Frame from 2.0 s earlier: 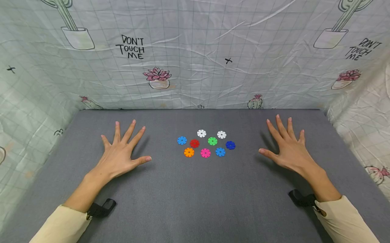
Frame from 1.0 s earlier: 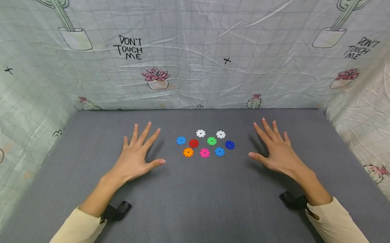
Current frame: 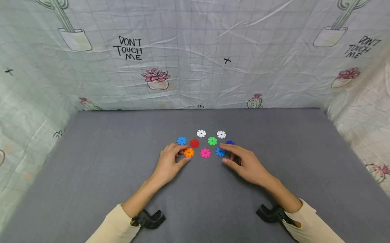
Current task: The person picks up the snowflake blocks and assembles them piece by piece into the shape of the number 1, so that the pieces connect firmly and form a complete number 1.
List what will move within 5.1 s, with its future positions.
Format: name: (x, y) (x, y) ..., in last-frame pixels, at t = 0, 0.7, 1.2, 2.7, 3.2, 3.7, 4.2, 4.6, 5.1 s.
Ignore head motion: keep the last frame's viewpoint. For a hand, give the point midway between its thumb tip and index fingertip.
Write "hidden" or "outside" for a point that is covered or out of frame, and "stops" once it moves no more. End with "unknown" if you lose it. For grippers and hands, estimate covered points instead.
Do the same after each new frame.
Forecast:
orange snowflake block: (189, 153) (190, 157) (190, 157) (189, 155) (192, 160) (196, 166) (197, 170) (198, 171) (199, 173)
light blue snowflake block: (220, 152) (220, 152) (220, 152) (222, 155) (214, 158) (208, 164) (207, 167) (207, 170) (206, 171)
left hand: (188, 154) (189, 158) (190, 158) (189, 156) (193, 160) (195, 166) (197, 170) (197, 172) (197, 174)
right hand: (221, 155) (221, 157) (219, 154) (219, 156) (213, 156) (208, 163) (206, 166) (205, 168) (205, 171)

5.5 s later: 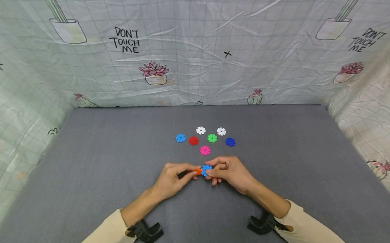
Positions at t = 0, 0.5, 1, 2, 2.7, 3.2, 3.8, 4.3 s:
right hand: (204, 169) (204, 169) (204, 170) (203, 171) (201, 168) (202, 166) (230, 141) (231, 142)

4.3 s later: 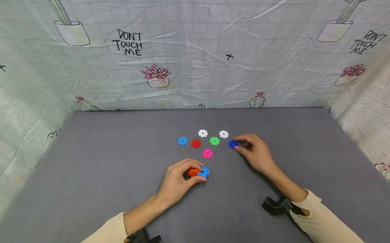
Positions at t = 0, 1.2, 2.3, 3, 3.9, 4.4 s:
dark blue snowflake block: (233, 144) (231, 147) (214, 161) (212, 165) stops
right hand: (234, 145) (231, 147) (214, 161) (213, 166) stops

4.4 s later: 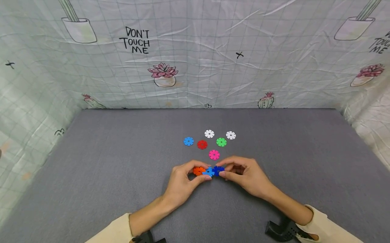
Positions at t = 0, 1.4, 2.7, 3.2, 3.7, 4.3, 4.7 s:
orange snowflake block: (199, 171) (196, 175) (194, 177) (193, 175) (191, 174) stops
light blue snowflake block: (209, 173) (207, 176) (203, 176) (201, 175) (198, 175) stops
dark blue snowflake block: (218, 171) (215, 174) (211, 174) (210, 175) (207, 174) stops
right hand: (219, 171) (215, 174) (219, 153) (213, 157) (213, 158) (214, 160) (216, 160)

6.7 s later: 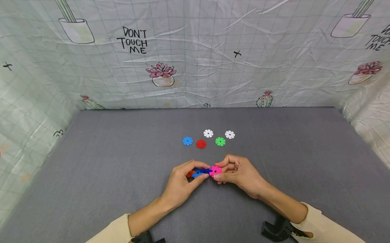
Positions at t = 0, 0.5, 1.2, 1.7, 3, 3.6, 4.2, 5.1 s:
green snowflake block: (220, 142) (220, 142) (220, 142) (220, 142) (220, 142) (221, 141) (224, 142) (224, 155)
right hand: (215, 174) (214, 169) (214, 168) (213, 170) (224, 143) (219, 141) (219, 142) (223, 154)

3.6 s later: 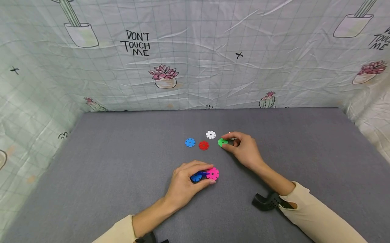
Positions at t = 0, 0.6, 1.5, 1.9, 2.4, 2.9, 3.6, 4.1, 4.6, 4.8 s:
green snowflake block: (223, 142) (226, 143) (227, 156) (226, 165) (223, 171) (221, 172) (221, 173) stops
right hand: (221, 142) (222, 143) (226, 155) (225, 165) (222, 172) (221, 172) (220, 174) stops

